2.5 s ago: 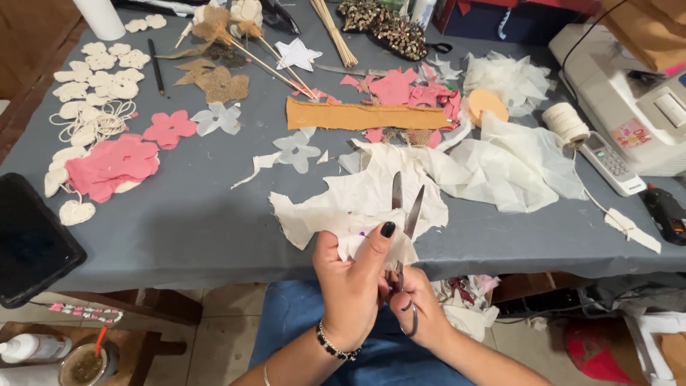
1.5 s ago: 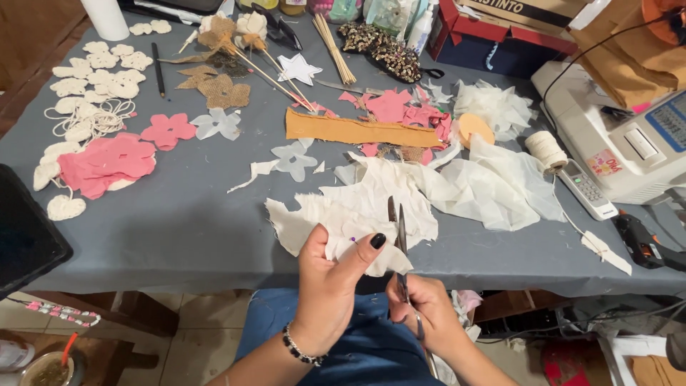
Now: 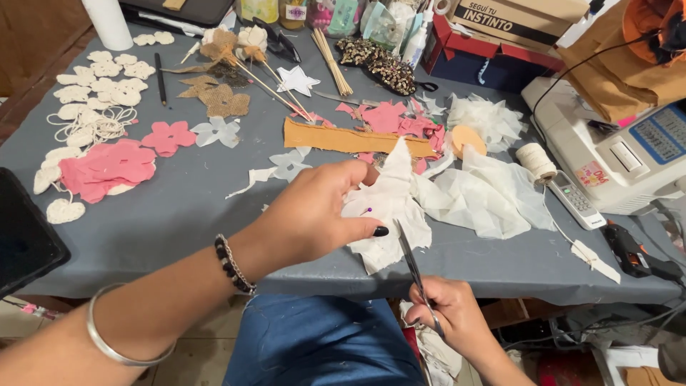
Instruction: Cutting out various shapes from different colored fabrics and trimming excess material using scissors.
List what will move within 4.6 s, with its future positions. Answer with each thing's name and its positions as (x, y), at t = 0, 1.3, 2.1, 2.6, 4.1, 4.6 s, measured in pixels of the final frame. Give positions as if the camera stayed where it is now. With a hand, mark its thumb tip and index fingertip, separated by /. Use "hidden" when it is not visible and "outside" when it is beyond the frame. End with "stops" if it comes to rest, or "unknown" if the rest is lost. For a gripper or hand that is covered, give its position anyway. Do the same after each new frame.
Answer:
metal scissors: (414, 270) (405, 281) (407, 283) (405, 286) (408, 285) (411, 282)
ragged white fabric sheet: (391, 204) (393, 222) (387, 211) (377, 213) (382, 215) (393, 217)
translucent flower template: (370, 209) (375, 223) (374, 228) (369, 232) hidden hidden
purple-headed pin: (368, 210) (374, 226) (375, 232) hidden hidden hidden
left hand: (379, 227)/(367, 198) (372, 247)/(396, 209) (387, 253)/(377, 216) (380, 236)/(344, 245) (381, 241)/(358, 235) (384, 248)/(380, 226)
right hand: (409, 310)/(425, 313) (398, 328)/(424, 324) (395, 324)/(421, 325) (398, 317)/(409, 332) (393, 321)/(413, 331) (397, 321)/(420, 327)

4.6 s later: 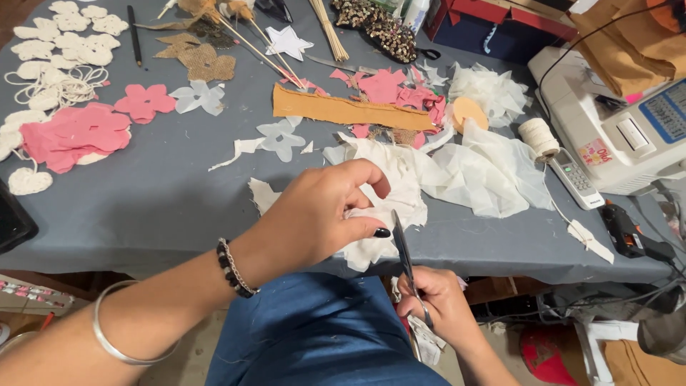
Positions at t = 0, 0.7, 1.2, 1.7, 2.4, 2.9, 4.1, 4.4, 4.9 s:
ragged white fabric sheet: (391, 193) (401, 197) (367, 181) (360, 184) (358, 187) (364, 186) (365, 188) (361, 185) (353, 182)
translucent flower template: hidden (375, 208) (369, 199) (361, 201) (362, 204) (357, 199) (356, 204) (359, 206) (359, 210)
purple-headed pin: hidden hidden (386, 194) (378, 197) (380, 199) (380, 198) hidden hidden (385, 211)
left hand: (380, 226)/(377, 203) (374, 227)/(401, 189) (364, 249)/(366, 217) (384, 213)/(386, 197) (373, 210)/(314, 225) (373, 206)/(327, 220) (379, 220)/(344, 227) (379, 211)/(356, 226) (376, 212)/(371, 207)
right hand: (391, 299)/(414, 306) (402, 303)/(413, 320) (400, 288)/(403, 306) (383, 295)/(388, 311) (387, 288)/(399, 299) (391, 293)/(405, 304) (395, 297)/(408, 314) (396, 299)/(409, 313) (384, 287)/(391, 303)

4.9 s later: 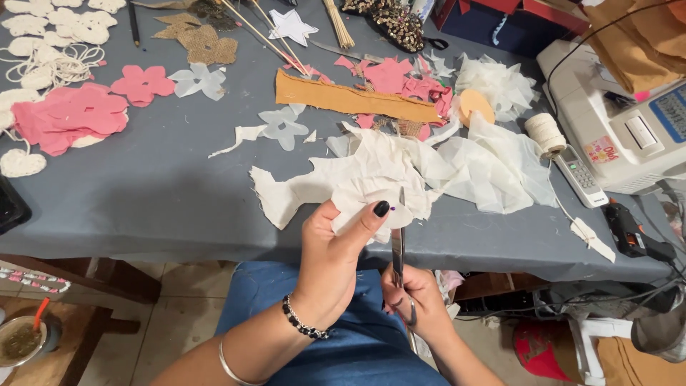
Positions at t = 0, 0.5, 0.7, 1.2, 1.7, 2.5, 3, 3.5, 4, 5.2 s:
metal scissors: (399, 252) (397, 252) (397, 253) (405, 249) (402, 248) (401, 265) (394, 267) stops
ragged white fabric sheet: (359, 177) (357, 175) (355, 177) (363, 176) (375, 179) (378, 183) (374, 187) (387, 186) (385, 188) (368, 183)
translucent flower template: (364, 206) (359, 203) (359, 205) (363, 201) (361, 191) (357, 203) hidden hidden hidden (355, 240)
purple-headed pin: (391, 208) (385, 209) (384, 210) (387, 213) hidden hidden hidden hidden hidden (351, 265)
left hand: (382, 208)/(377, 203) (374, 198)/(352, 206) (376, 197)/(357, 210) (383, 198)/(363, 220) (376, 199)/(354, 219) (365, 215)/(311, 197) (359, 229)/(318, 214) (367, 232)/(365, 205) (356, 229)/(360, 202) (364, 218)/(351, 227)
right hand: (386, 285)/(393, 300) (382, 285)/(394, 300) (384, 286)/(396, 301) (391, 280)/(406, 292) (390, 286)/(407, 300) (393, 302)/(408, 318) (396, 309)/(408, 321) (394, 311)/(424, 307) (392, 312)/(420, 307) (389, 303)/(407, 305)

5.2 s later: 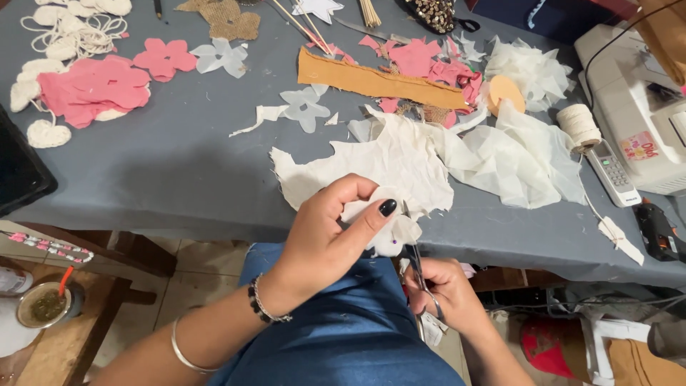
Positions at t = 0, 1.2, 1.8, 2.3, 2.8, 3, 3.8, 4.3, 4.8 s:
metal scissors: (415, 257) (405, 252) (414, 237) (407, 227) (414, 219) (431, 195) (418, 96) (410, 107) (408, 113)
white fabric flower: (381, 227) (390, 226) (376, 215) (360, 200) (366, 204) (379, 170) (365, 97) (370, 98) (369, 108)
translucent flower template: (377, 227) (388, 226) (376, 215) (360, 200) (366, 204) (379, 170) (365, 99) (370, 100) (369, 110)
purple-headed pin: (372, 253) (404, 235) (384, 229) (364, 217) (369, 224) (370, 207) (374, 146) (376, 112) (377, 125)
small white fabric scrap: hidden hidden hidden (348, 222) (346, 236) (318, 266) stops
left hand: (388, 205)/(373, 214) (385, 203)/(378, 214) (379, 188)/(372, 194) (371, 177)/(358, 179) (378, 188)/(369, 187) (395, 163)/(390, 161) (370, 82)/(370, 79) (377, 79)/(379, 88) (379, 94)/(384, 100)
right hand: (406, 293)/(424, 296) (392, 274)/(404, 289) (405, 266)/(415, 276) (395, 262)/(410, 275) (407, 261)/(422, 272) (423, 242)/(433, 248) (412, 151)/(426, 146) (405, 156)/(418, 155) (407, 156)/(417, 159)

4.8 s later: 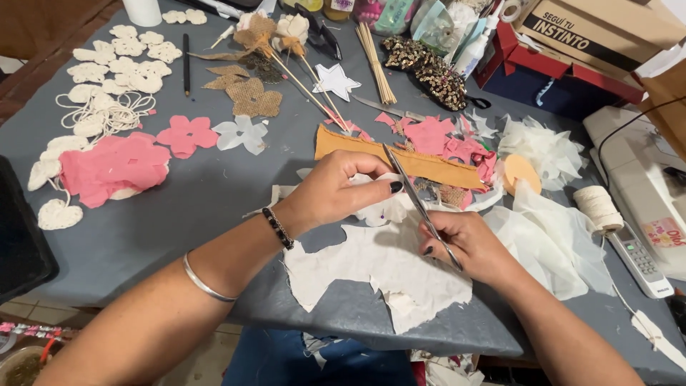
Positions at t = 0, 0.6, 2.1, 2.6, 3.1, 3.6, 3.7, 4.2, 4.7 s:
metal scissors: (419, 204) (424, 202) (408, 174) stops
white fabric flower: (379, 200) (383, 198) (423, 183) (423, 176) (421, 179) (396, 185) (391, 183) (403, 174) (221, 218)
translucent flower template: (379, 203) (383, 200) hidden hidden hidden (392, 186) (387, 184) (400, 174) (220, 218)
purple-headed pin: (387, 219) (387, 216) hidden hidden hidden (408, 192) (404, 191) (413, 193) hidden
left hand: (390, 188)/(395, 193) (393, 185)/(399, 190) (406, 201)/(396, 175) (405, 201)/(410, 183) (395, 194)/(394, 188) (385, 195)/(383, 178) (380, 188)/(378, 174) (396, 182)/(392, 165) (211, 225)/(220, 191)
right hand: (417, 245)/(427, 246) (420, 241)/(430, 247) (429, 196)/(431, 205) (434, 189)/(432, 200) (430, 193)/(430, 198) (436, 193)/(442, 185) (427, 198)/(435, 192) (417, 204)/(425, 196) (408, 209)/(415, 205)

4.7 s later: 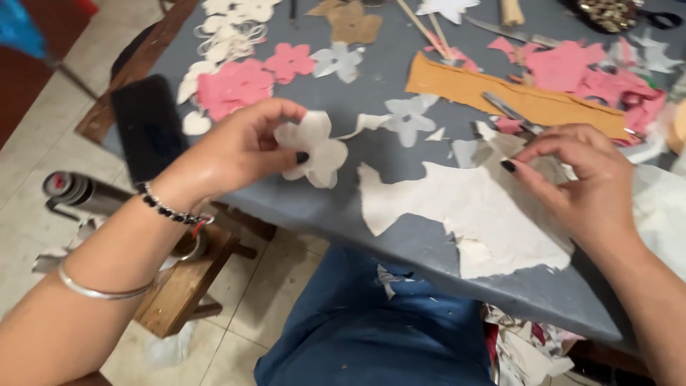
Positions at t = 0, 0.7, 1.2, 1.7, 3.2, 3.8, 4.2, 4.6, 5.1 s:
white fabric flower: (312, 148) (291, 156) (285, 156) (284, 152) (451, 105) (533, 90) (514, 94) (527, 84) (522, 91)
translucent flower template: (312, 148) (291, 154) (275, 93) hidden (324, 95) stops
left hand: (304, 153)/(314, 123) (281, 171)/(300, 162) (238, 111)/(261, 103) (272, 173)/(285, 166) (435, 109)/(449, 67) (511, 87)/(530, 64) (509, 92)/(516, 80) (514, 105)/(540, 86) (518, 105)/(532, 94)
right hand: (513, 164)/(524, 159) (517, 172)/(523, 162) (517, 171)/(523, 161) (511, 170)/(517, 161) (490, 138)/(519, 66) (539, 94)/(558, 79) (516, 102)/(535, 93) (539, 90)/(536, 88) (538, 107)/(557, 84)

